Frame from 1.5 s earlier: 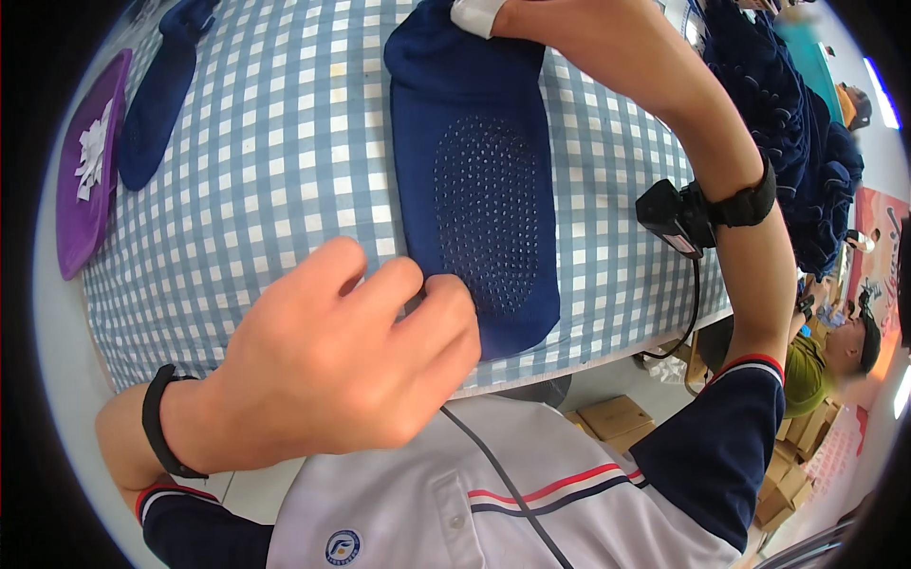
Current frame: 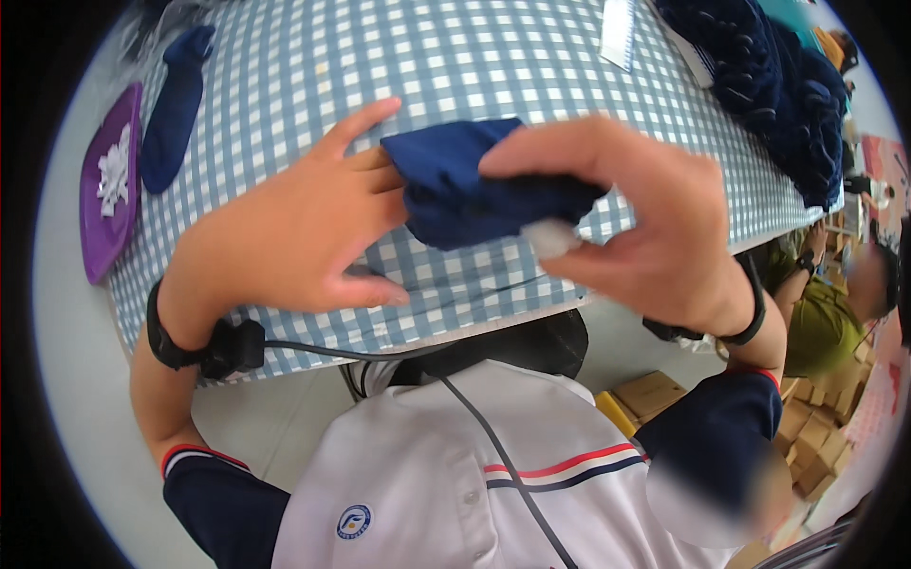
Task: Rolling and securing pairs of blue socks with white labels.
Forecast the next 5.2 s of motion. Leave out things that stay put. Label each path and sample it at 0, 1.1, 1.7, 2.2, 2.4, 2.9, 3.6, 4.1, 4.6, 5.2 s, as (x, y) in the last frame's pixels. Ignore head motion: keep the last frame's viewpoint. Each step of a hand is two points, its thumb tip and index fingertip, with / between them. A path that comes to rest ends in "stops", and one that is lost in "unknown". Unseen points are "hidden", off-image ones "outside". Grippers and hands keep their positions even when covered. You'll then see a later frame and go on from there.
pair of navy socks: (470, 182) (681, 142) (670, 124) stops
navy eye mask with black straps: hidden hidden hidden outside hidden (430, 157) (421, 129) (443, 164) (438, 163) (463, 189)
left hand: (399, 289)/(409, 215) (518, 254)/(580, 167) (471, 261)/(514, 173) (472, 253)/(515, 172) (468, 253)/(511, 173) (349, 56)/(420, 12) (387, 174)/(454, 75) (410, 182)/(466, 62) (439, 183)/(440, 25) (395, 243)/(462, 135)
right hand: (553, 224)/(508, 157) (674, 193)/(674, 94) outside outside unknown

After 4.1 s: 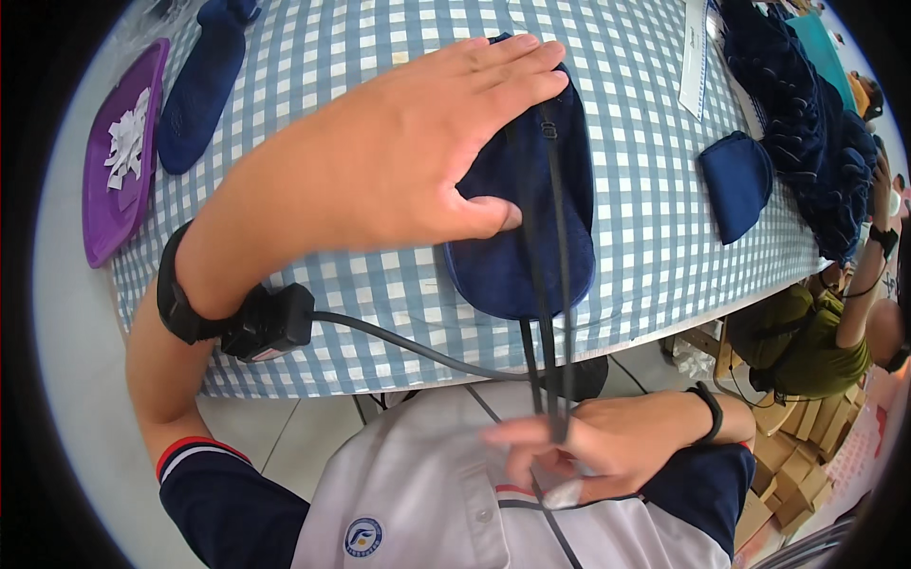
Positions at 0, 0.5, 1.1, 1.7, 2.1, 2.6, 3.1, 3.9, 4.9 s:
pair of navy socks: (736, 182) (736, 182) (736, 182) (722, 183) (771, 179) (509, 95) (495, 140) (479, 29) (471, 80)
navy eye mask with black straps: (530, 192) (532, 194) (549, 224) (521, 100) (525, 86) (523, 224) (533, 218) (510, 207) (528, 240)
left hand: (480, 200)/(566, 86) (514, 208)/(550, 41) (461, 265)/(559, 167) (491, 310)/(536, 163) (498, 309)/(538, 162) (455, 313)/(532, 192) (446, 307)/(543, 185) (466, 258)/(533, 136) (504, 288)/(555, 202)
right hand: (557, 498)/(476, 428) (582, 442)/(521, 406) (538, 118)/(576, 136) (758, 167)/(760, 152) (798, 182)/(786, 111) (500, 11)/(455, 12) (502, 58)/(439, 23) (506, 38)/outside (562, 100)/(538, 72)

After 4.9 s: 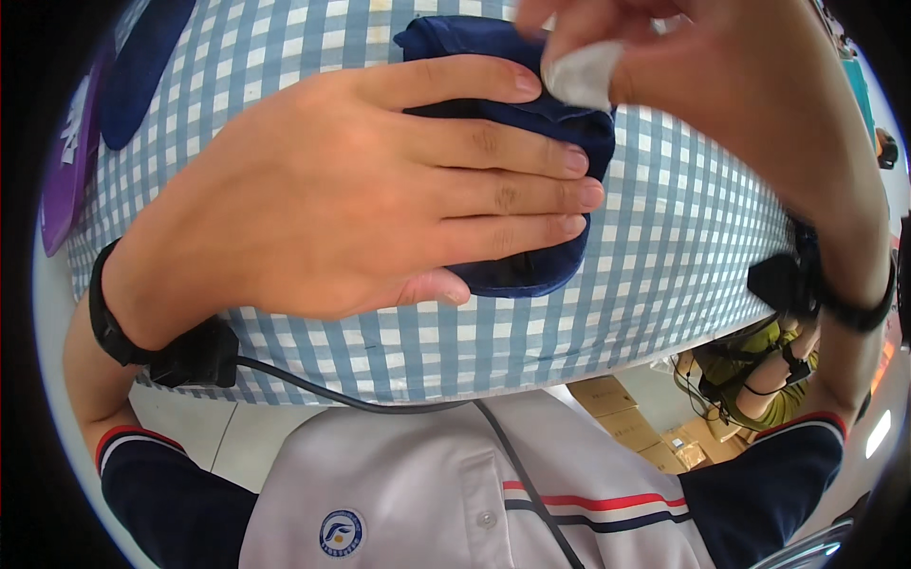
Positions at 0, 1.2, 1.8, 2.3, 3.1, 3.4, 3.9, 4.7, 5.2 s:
navy eye mask with black straps: (520, 267) (498, 265) (495, 275) (623, 243) (510, 245) (486, 289) (412, 423) (609, 544) (489, 448)
white paper label strip: (754, 102) (754, 102) (754, 102) (754, 102) (754, 102) (754, 102) (770, 63) (780, 404) (873, 254)
left hand: (484, 329)/(559, 218) (514, 192)/(524, 136) (422, 204)/(465, 185) (464, 235)/(533, 238) (497, 230)/(566, 173) (531, 274)/(644, 248) (453, 556)/(411, 258) outside/(663, 442) (513, 530)/(496, 307)
right hand: (607, 102)/(579, 53) (606, 250)/(559, 212) (580, 250)/(534, 191) (576, 216)/(546, 176) (550, 246)/(512, 221) (564, 352)/(570, 333) (730, 125)/(722, 84) (610, 478)/(604, 493) (816, 145)/(804, 111)

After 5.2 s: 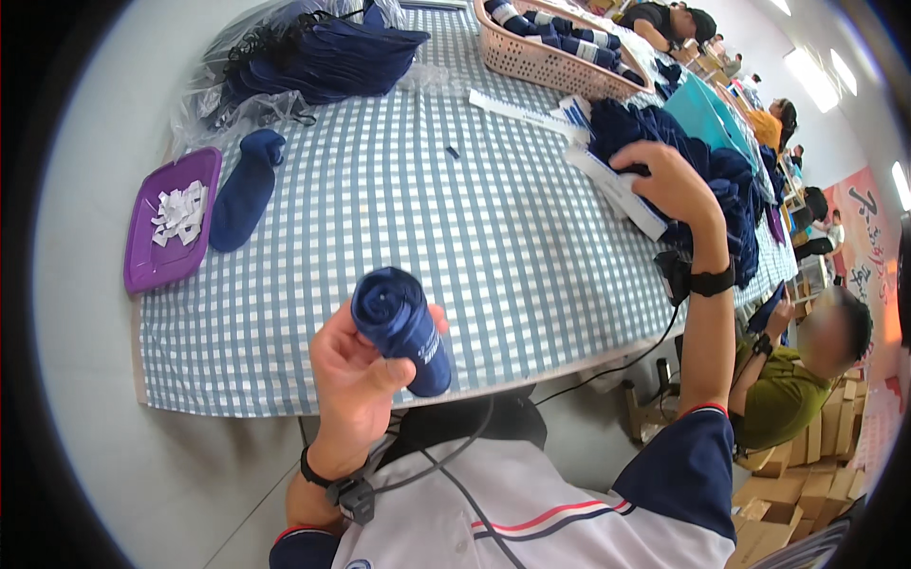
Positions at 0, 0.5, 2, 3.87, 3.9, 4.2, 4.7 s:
navy eye mask with black straps: (403, 327) (403, 331) (473, 265) (541, 259) (542, 260) (546, 270) (541, 288)
white paper label strip: (615, 192) (595, 189) stops
white paper label strip: (524, 114) (504, 102) (445, 316) (514, 324) (515, 327) (529, 322) (519, 341)
left hand: (417, 364)/(402, 286) (414, 363)/(407, 299) (467, 295)/(459, 261) (474, 319)/(503, 279) (477, 322)/(501, 282) (498, 339)/(510, 294) (480, 321)/(486, 293)
right hand: (629, 174)/(613, 160) (543, 119)/(540, 104) (459, 305)/(474, 233) (526, 313)/(520, 230) (528, 315)/(518, 233) (534, 325)/(523, 234) (525, 335)/(532, 249)

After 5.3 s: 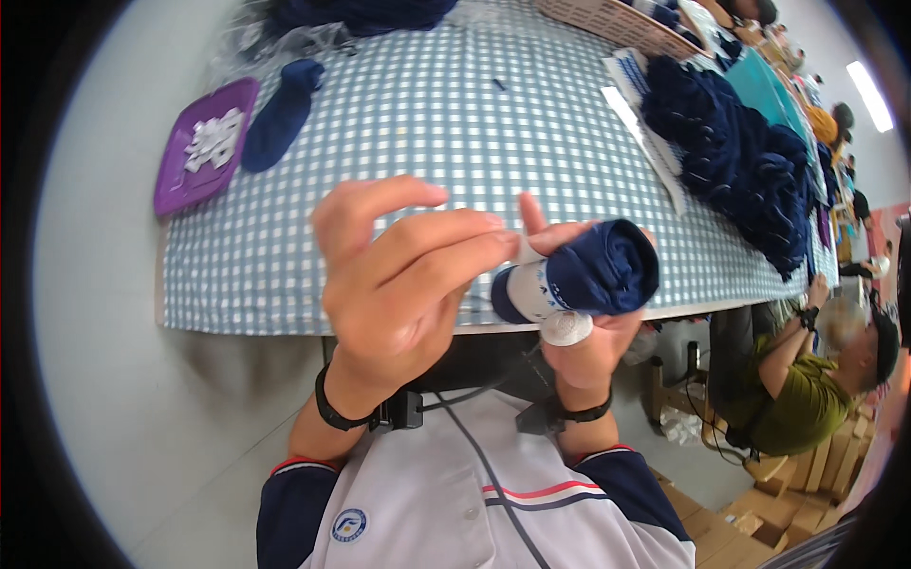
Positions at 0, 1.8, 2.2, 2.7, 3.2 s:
left hand: (482, 249)/(491, 240) (163, 89)/(168, 74) outside (493, 1)/outside (329, 116)/(343, 106)
right hand: (535, 321)/(595, 245) outside (290, 178)/(272, 214) (417, 108)/(316, 214) (327, 45)/(344, 62)

